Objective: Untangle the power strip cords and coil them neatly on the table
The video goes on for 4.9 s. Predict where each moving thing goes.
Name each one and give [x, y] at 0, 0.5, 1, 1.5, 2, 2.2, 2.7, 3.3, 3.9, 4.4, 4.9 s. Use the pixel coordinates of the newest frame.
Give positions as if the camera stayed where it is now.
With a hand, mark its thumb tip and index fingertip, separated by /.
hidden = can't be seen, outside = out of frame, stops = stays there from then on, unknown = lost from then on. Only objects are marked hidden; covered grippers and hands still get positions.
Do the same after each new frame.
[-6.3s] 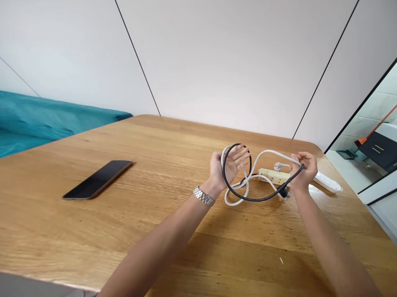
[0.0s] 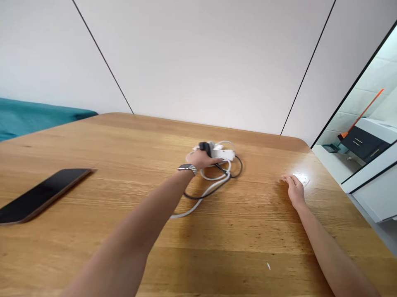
white power strip with white cord: [222, 155] [178, 156] [114, 156] [98, 158] stops
cream power strip with black cord: [210, 153] [183, 151] [150, 149] [137, 145] stops
right hand: [287, 176]/[283, 178] [281, 176]/[278, 179] [281, 175]/[278, 179] [280, 176]/[280, 184] [236, 218]/[250, 221] [238, 217]/[250, 220] [242, 218]/[253, 221] [241, 220]/[253, 222] [240, 219]/[253, 221] [238, 208]/[246, 221] [213, 271]/[206, 247]

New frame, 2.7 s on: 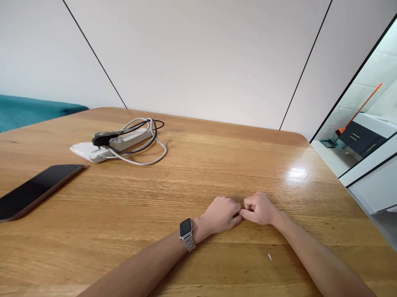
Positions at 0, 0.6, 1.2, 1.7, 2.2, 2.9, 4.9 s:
left hand: [238, 214]/[234, 219] [238, 215]/[234, 219] [237, 216]/[230, 222] [240, 197]/[230, 199] [261, 197]/[245, 204] [264, 204]/[251, 212] [279, 228]/[266, 230]
right hand: [241, 211]/[253, 213] [241, 213]/[253, 214] [240, 212]/[253, 214] [237, 201]/[246, 213] [214, 262]/[206, 239] [215, 246]/[216, 247] [207, 296]/[196, 250]

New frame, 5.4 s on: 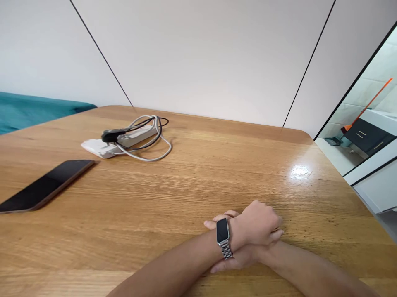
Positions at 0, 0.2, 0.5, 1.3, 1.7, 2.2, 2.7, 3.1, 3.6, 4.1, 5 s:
left hand: [277, 240]/[270, 237] [277, 241]/[271, 238] [281, 227]/[272, 233] [263, 189]/[258, 198] [264, 191]/[259, 198] [261, 187]/[257, 194] [258, 187]/[253, 196] [259, 190]/[253, 195] stops

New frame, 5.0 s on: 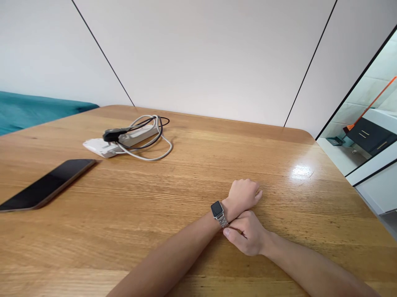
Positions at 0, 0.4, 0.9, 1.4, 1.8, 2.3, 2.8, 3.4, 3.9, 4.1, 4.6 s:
white power strip with white cord: [100, 148] [100, 148] [100, 148] [100, 148] [100, 148] [100, 148] [100, 148] [97, 145] [133, 146] stops
cream power strip with black cord: [138, 134] [138, 134] [138, 134] [138, 134] [138, 134] [138, 134] [138, 134] [141, 130] [182, 147] stops
left hand: [260, 191]/[254, 195] [260, 191]/[253, 195] [260, 191]/[253, 195] [260, 190]/[253, 195] [260, 191]/[253, 196] [260, 191]/[253, 196] [175, 148]/[158, 140] [195, 171]/[195, 164] [245, 274]/[256, 238] [218, 229]/[214, 198] [183, 212]/[195, 190]
right hand: [226, 232]/[240, 240] [225, 231]/[240, 239] [224, 231]/[240, 240] [225, 231]/[240, 239] [228, 234]/[239, 242] [228, 231]/[230, 243] [221, 227]/[219, 239] [223, 224]/[220, 235] [251, 186]/[253, 185] [245, 188]/[251, 174] [248, 187]/[245, 181]

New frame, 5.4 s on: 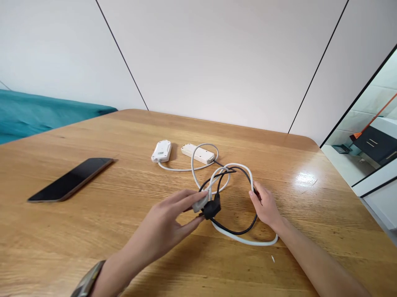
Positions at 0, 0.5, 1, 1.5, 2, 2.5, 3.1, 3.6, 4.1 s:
left hand: [202, 212]/[209, 193] [214, 199]/[224, 189] [217, 199]/[216, 173] [210, 197]/[208, 170] [213, 187]/[217, 186] [218, 175]/[218, 173] [262, 149]/[269, 146] [259, 178]/[263, 165] [221, 242]/[241, 201]
right hand: [250, 191]/[248, 190] [250, 193]/[249, 199] [243, 199]/[248, 179] [217, 195]/[217, 184] [236, 187]/[234, 192] [245, 175]/[245, 176] [293, 149]/[286, 153] [313, 165]/[310, 169] [328, 182]/[320, 188]

